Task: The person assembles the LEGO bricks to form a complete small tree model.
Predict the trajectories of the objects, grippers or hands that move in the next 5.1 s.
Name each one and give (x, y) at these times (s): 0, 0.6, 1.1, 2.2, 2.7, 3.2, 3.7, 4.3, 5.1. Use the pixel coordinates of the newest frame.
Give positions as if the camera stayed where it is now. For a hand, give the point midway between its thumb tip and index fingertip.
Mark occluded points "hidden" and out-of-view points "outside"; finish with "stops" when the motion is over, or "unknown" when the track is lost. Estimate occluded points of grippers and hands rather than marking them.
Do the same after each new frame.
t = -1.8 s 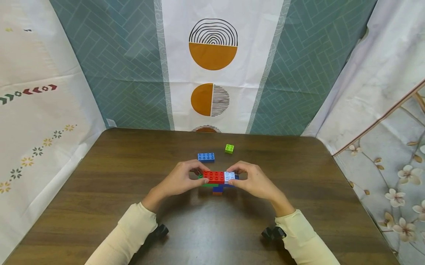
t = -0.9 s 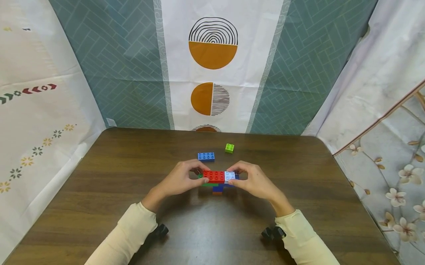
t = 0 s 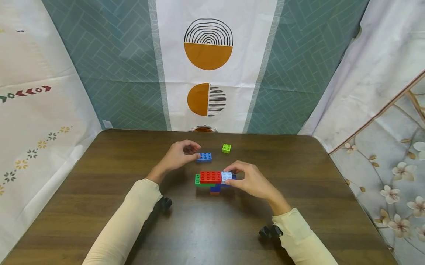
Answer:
light blue 2x4 LEGO brick: (204, 158) (203, 157) (203, 157) (211, 167) (214, 170) stops
left hand: (198, 153) (200, 154) (200, 157) (207, 168) (210, 172) (210, 173) (208, 171) stops

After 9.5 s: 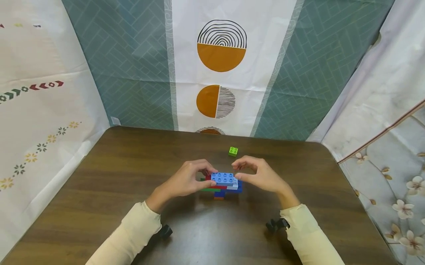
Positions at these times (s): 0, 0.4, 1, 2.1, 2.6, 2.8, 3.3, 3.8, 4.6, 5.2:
lime green 2x2 LEGO brick: (233, 152) (233, 152) (233, 152) (233, 151) (230, 159) (229, 164) (223, 174) stops
right hand: (233, 171) (241, 149) (239, 148) (234, 150) (233, 159) (232, 165) (226, 175) stops

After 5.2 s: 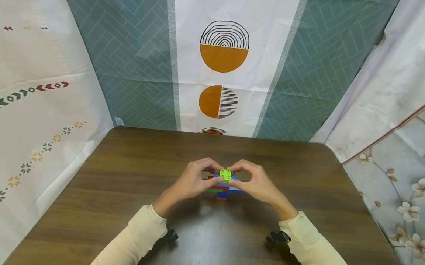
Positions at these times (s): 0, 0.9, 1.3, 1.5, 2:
multicolored LEGO tree model: (223, 189) (224, 182) (224, 174) (224, 172) (224, 170)
light blue 2x4 LEGO brick: (224, 183) (226, 171) (226, 162) stops
lime green 2x2 LEGO brick: (225, 175) (226, 164) (226, 155) stops
left hand: (221, 177) (220, 166) (219, 158) stops
right hand: (227, 178) (230, 167) (229, 160) stops

